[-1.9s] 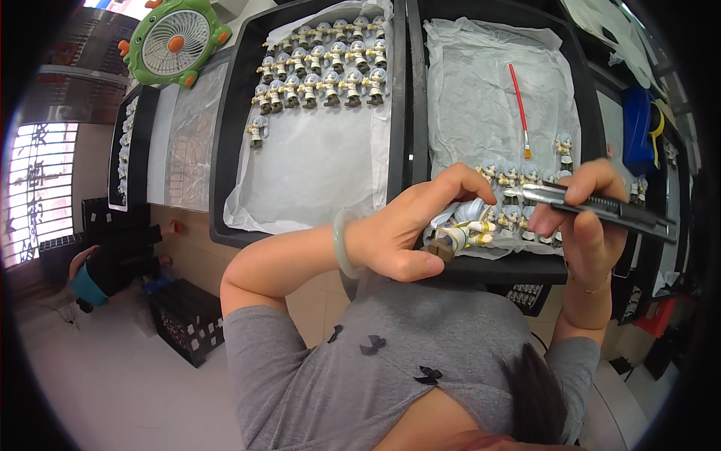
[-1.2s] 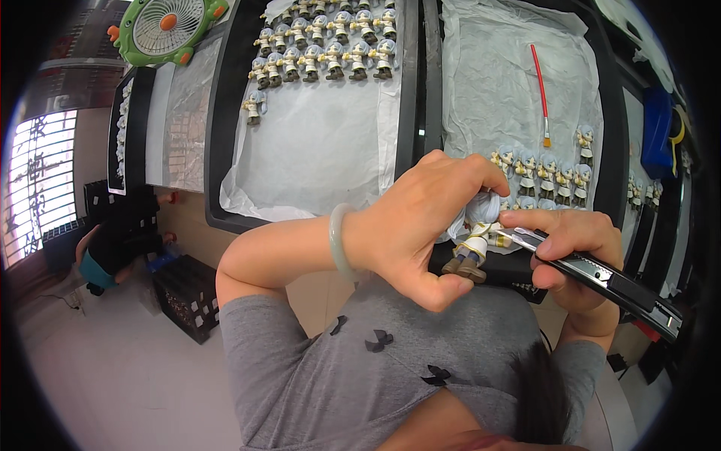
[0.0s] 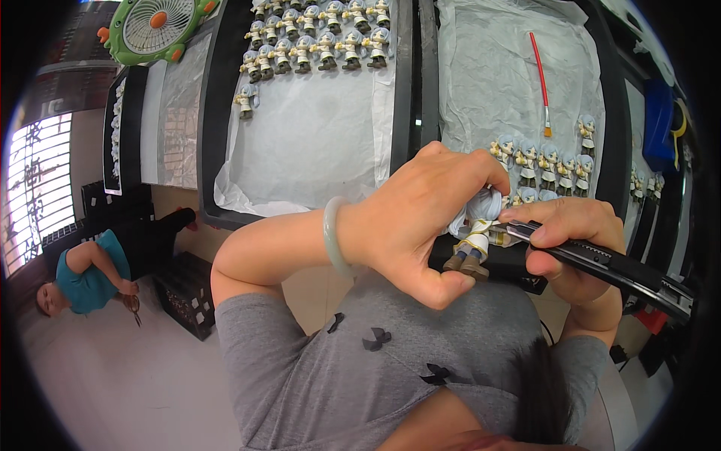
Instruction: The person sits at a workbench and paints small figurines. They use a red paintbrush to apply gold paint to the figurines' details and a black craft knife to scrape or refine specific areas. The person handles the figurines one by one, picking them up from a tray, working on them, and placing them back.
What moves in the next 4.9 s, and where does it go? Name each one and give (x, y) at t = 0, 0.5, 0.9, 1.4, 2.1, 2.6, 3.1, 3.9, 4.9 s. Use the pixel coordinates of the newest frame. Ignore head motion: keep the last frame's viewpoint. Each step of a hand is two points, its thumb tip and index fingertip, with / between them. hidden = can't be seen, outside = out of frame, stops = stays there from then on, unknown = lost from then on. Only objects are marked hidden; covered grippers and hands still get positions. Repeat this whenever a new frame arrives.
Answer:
black craft knife: (597, 260) (596, 243) (594, 240) (622, 216) (606, 251) (600, 255) (597, 233) (636, 133) (500, 67)
red paintbrush: (542, 83) (542, 83) (542, 83) (542, 83) (542, 83) (542, 83) (542, 83) (542, 83) (609, 210)
blue-haired figurine in white: (475, 233) (475, 235) (476, 234) (484, 227) (481, 225) (481, 227) (481, 231) (482, 209) (485, 179)
left hand: (445, 278)/(493, 191) (443, 280)/(494, 195) (445, 278)/(492, 192) (462, 252)/(508, 177) (458, 268)/(504, 174) (457, 269)/(502, 179) (453, 265)/(503, 190) (456, 256)/(502, 160) (478, 212)/(489, 135)
right hand: (515, 285)/(537, 239) (525, 264)/(543, 229) (519, 255)/(539, 225) (607, 233)/(596, 193) (534, 268)/(544, 225) (518, 265)/(535, 228) (520, 245)/(531, 218) (608, 126)/(584, 128) (534, 193)/(529, 189)

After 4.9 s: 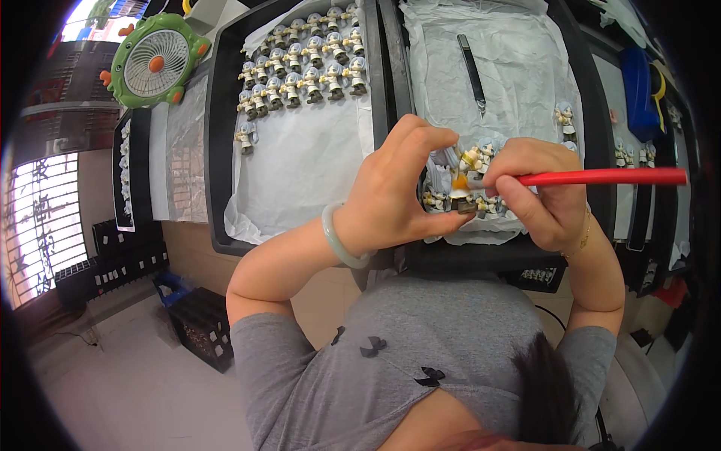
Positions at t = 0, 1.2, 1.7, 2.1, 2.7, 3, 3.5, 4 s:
black craft knife: (472, 74) (472, 74) (472, 74) (471, 72) (571, 111) (552, 156) (539, 172) (532, 166)
red paintbrush: (569, 178) (506, 77) (500, 84) stops
blue-haired figurine in white: (460, 180) (464, 192) (460, 197) (456, 201) (451, 187) (450, 182) (454, 194) (459, 193)
left hand: (461, 213)/(455, 139) (447, 221)/(474, 141) (432, 228)/(475, 159) (443, 242)/(458, 194) (459, 225)/(455, 196) (461, 219)/(453, 184) (466, 224)/(459, 183) (464, 229)/(466, 181)
right hand: (502, 183)/(497, 180) (477, 112)/(493, 108) (486, 100)/(497, 95) (486, 97)/(495, 105) (524, 128)/(532, 112) (528, 179)/(534, 146) (523, 226)/(523, 172) (517, 220)/(522, 177)

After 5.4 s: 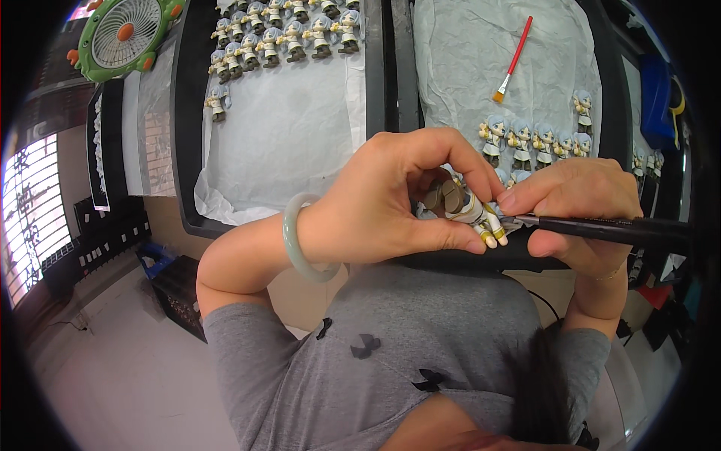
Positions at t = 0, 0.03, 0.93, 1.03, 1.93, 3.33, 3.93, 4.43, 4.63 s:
black craft knife: (603, 229) (603, 229) (598, 228) (596, 228) (585, 215) (580, 193) (636, 95) (623, 90) (619, 91)
blue-haired figurine in white: (471, 206) (471, 206) (469, 210) (469, 210) (465, 203) (476, 198) (457, 148) (243, 97) (254, 112)
left hand: (472, 253)/(477, 200) (472, 253)/(477, 200) (465, 246)/(472, 205) (464, 241)/(471, 205) (470, 231)/(471, 193) (471, 213)/(470, 185) (463, 170)/(449, 135) (234, 88)/(233, 87) (243, 107)/(232, 98)
right hand: (524, 273)/(539, 220) (523, 272)/(539, 219) (517, 262)/(533, 218) (514, 261)/(530, 216) (495, 222)/(526, 208) (508, 209)/(521, 180) (638, 94)/(602, 85) (606, 80)/(581, 77) (600, 79)/(574, 80)

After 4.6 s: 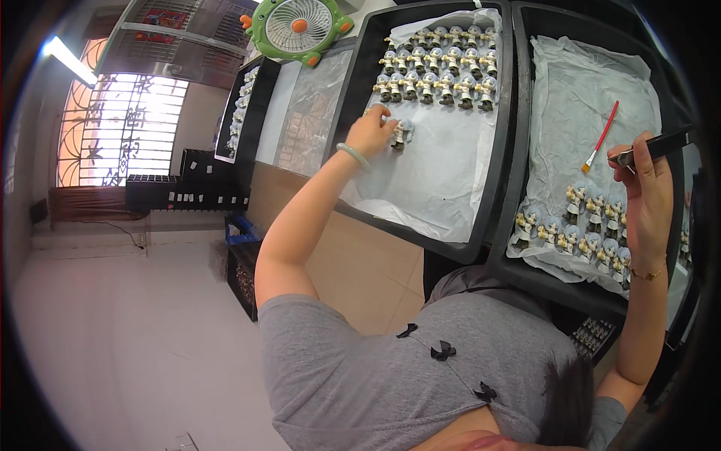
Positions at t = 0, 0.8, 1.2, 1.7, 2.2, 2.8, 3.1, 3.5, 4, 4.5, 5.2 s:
black craft knife: (653, 148) (670, 134) (665, 113) (668, 105) (666, 112) (618, 184) (612, 194) (613, 193) (608, 188) (608, 190) (623, 204)
blue-haired figurine in white: (401, 134) (390, 112) stops
blue-haired figurine in white: (575, 202) (575, 202) (593, 202) (575, 213) (566, 229) (554, 203) (556, 207) (557, 208) (559, 209) (560, 210) (545, 189)
left hand: (394, 127)/(386, 117) (389, 131)/(392, 91) (580, 188)/(583, 169) (567, 203)/(592, 166) (541, 272)/(592, 180) (537, 227)/(570, 167) (537, 230)/(578, 171) (535, 224)/(578, 175) (543, 232)/(574, 165) (540, 230)/(577, 184) (535, 221)/(559, 146)
right hand: (639, 139)/(625, 144) (663, 120)/(650, 116) (653, 95)/(649, 111) (645, 94)/(646, 95) (640, 102)/(639, 102) (583, 168)/(574, 157) (573, 198)/(570, 165) (573, 201)/(571, 165) (577, 196)/(569, 161) (574, 198)/(569, 166) (592, 194)/(590, 172)

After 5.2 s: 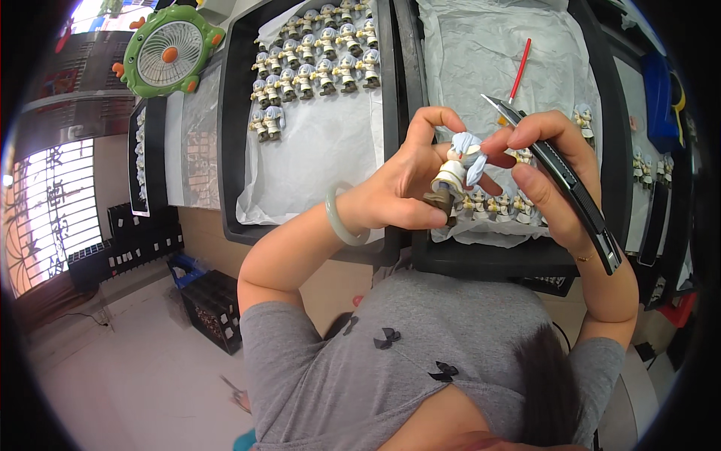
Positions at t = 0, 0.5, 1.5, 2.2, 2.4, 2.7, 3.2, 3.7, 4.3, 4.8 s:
black craft knife: (560, 175) (595, 142) (638, 132) (596, 147) (586, 139) (580, 138) (570, 150) (546, 160) (540, 156) (556, 160)
blue-haired figurine in white: (455, 173) (284, 82) (289, 117) stops
blue-haired figurine in white: (526, 164) (526, 164) (526, 164) (479, 169) (478, 171) (472, 176) (464, 170) (469, 181) (472, 182) (472, 169)
left hand: (448, 219)/(463, 117) (294, 108)/(281, 60) (470, 147)/(499, 113) (464, 163)/(482, 103) (478, 236)/(477, 106) (467, 237)/(473, 103) (454, 209)/(464, 121) (456, 208)/(478, 133) (468, 231)/(481, 130) (457, 193)/(483, 114)
right hand: (516, 171)/(510, 143) (564, 124)/(548, 96) (616, 78)/(601, 62) (551, 106)/(533, 90) (542, 103)/(527, 90) (538, 107)/(523, 94) (521, 135)/(518, 115) (497, 157)/(491, 136) (495, 167)/(485, 137) (524, 158)/(509, 113)

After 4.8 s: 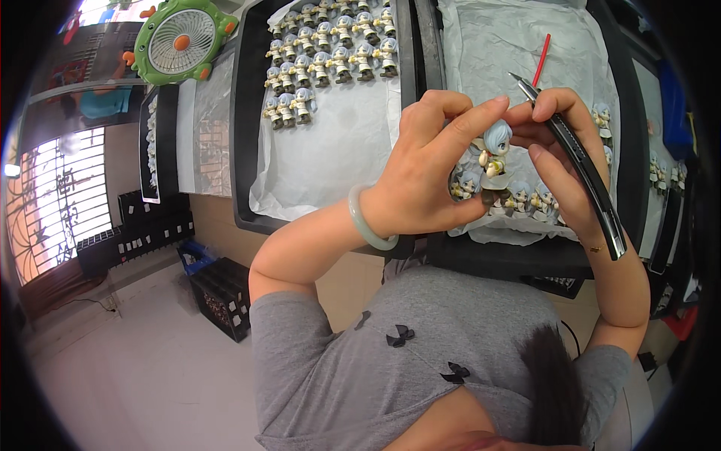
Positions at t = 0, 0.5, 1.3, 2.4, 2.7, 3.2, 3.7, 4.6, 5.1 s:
black craft knife: (578, 158) (620, 140) (670, 128) (617, 141) (614, 146) (606, 151) (599, 152) (596, 153) (610, 137)
blue-haired figurine in white: (493, 162) (315, 79) (322, 105) (322, 105) (322, 105) (322, 105) (322, 105) (322, 105) hidden
blue-haired figurine in white: (567, 163) (567, 163) (568, 162) (479, 187) (476, 180) (472, 178) (478, 185) (488, 196) (326, 83)
left hand: (476, 186)/(507, 106) (328, 101)/(311, 58) (566, 158)/(562, 129) (446, 245)/(487, 120) (446, 238)/(481, 101) (465, 200)/(484, 132) (471, 211)/(487, 143) (480, 225)/(505, 152) (333, 103)/(318, 52)
right hand: (545, 154)/(532, 107) (587, 115)/(577, 75) (646, 63)/(644, 49) (578, 111)/(567, 84) (577, 118)/(565, 90) (564, 127)/(554, 101) (556, 134)/(546, 107) (552, 132)/(545, 109) (563, 107)/(554, 86)

